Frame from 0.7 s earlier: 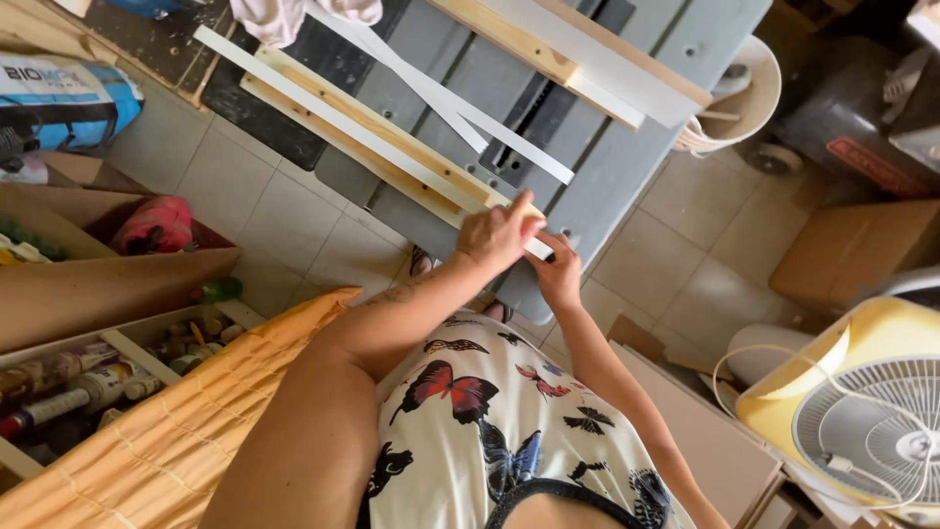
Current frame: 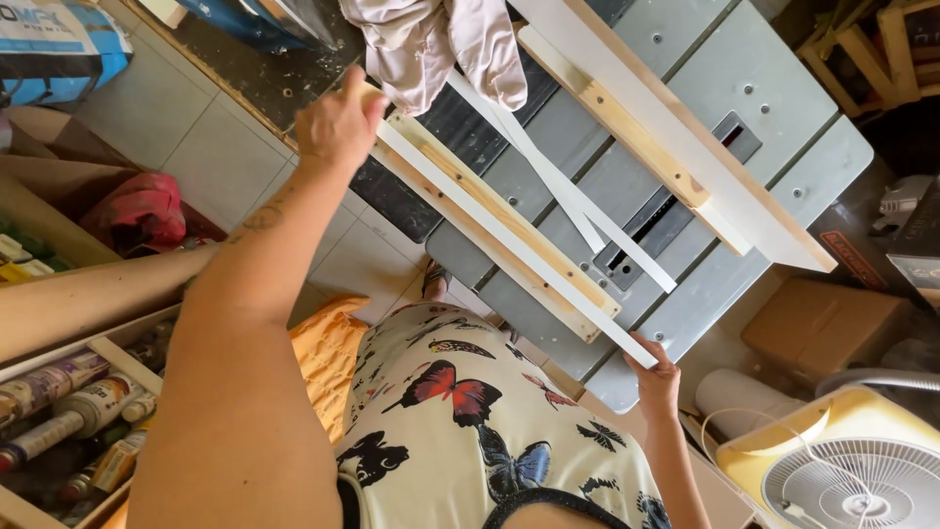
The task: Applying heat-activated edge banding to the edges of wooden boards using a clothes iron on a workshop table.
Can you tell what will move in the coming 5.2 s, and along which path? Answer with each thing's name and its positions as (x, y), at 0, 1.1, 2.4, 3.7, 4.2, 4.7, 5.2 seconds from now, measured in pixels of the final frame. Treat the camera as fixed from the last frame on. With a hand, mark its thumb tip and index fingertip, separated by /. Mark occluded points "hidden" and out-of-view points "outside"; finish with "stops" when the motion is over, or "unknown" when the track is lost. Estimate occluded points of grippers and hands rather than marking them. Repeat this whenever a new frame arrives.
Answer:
small wooden sanding block: (369, 93) (299, 104) stops
white board with white banded edge: (502, 235) (492, 225) (496, 224) (498, 230) (504, 229) (629, 177) (729, 88)
left hand: (380, 94)/(356, 81) (354, 118)/(347, 98) (348, 93)/(343, 94) (412, 194)/(439, 159) (422, 156)/(438, 157) (520, 65)/(527, 65) outside
right hand: (624, 356)/(633, 333) (648, 360)/(655, 368) (667, 365)/(668, 370) (638, 352)/(643, 341) (646, 348)/(648, 343) (810, 349)/(817, 339) (864, 229)/(898, 220)

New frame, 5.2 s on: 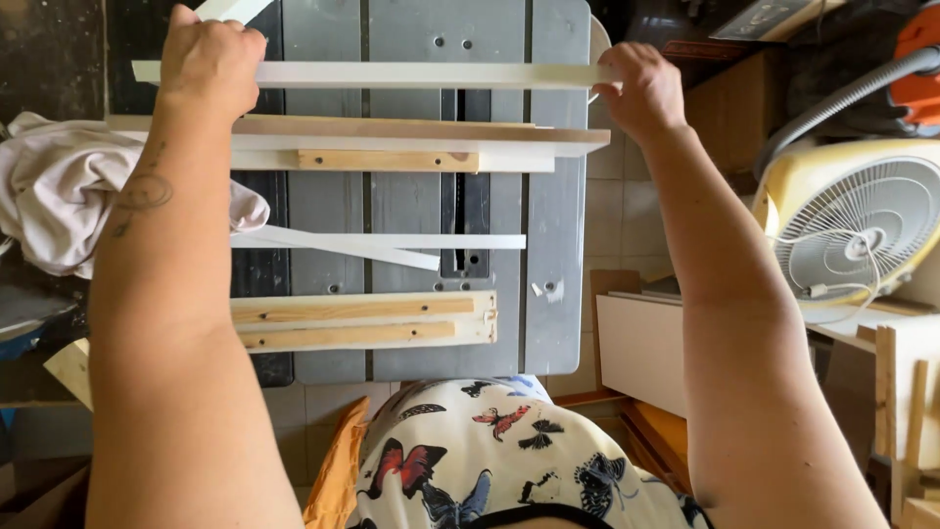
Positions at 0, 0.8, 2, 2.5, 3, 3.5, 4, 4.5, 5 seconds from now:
white board with white banded edge: (385, 73) (392, 96) (496, 139) stops
white board with bare brown edge: (367, 134) (367, 134) (390, 139) (308, 315) (309, 339) (314, 351) stops
right hand: (598, 87)/(609, 64) (596, 104)/(594, 86) (511, 156)/(535, 147) (480, 311)/(497, 308) (462, 337)/(475, 330) (463, 340)/(464, 336) (426, 363)/(435, 320) (575, 343)/(580, 352) (593, 457)/(600, 393)

